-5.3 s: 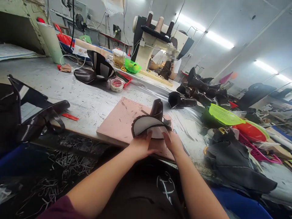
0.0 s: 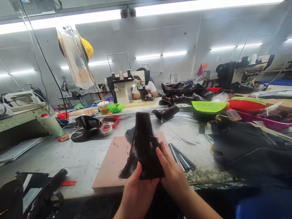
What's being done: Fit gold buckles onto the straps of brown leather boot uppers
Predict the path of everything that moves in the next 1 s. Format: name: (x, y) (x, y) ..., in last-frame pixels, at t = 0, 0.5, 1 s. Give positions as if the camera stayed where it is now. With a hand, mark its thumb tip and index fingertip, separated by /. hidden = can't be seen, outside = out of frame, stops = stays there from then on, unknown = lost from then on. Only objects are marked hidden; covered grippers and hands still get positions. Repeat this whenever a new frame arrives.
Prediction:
right hand: (163, 165)/(159, 151) (165, 165)/(161, 151) (161, 164)/(156, 163)

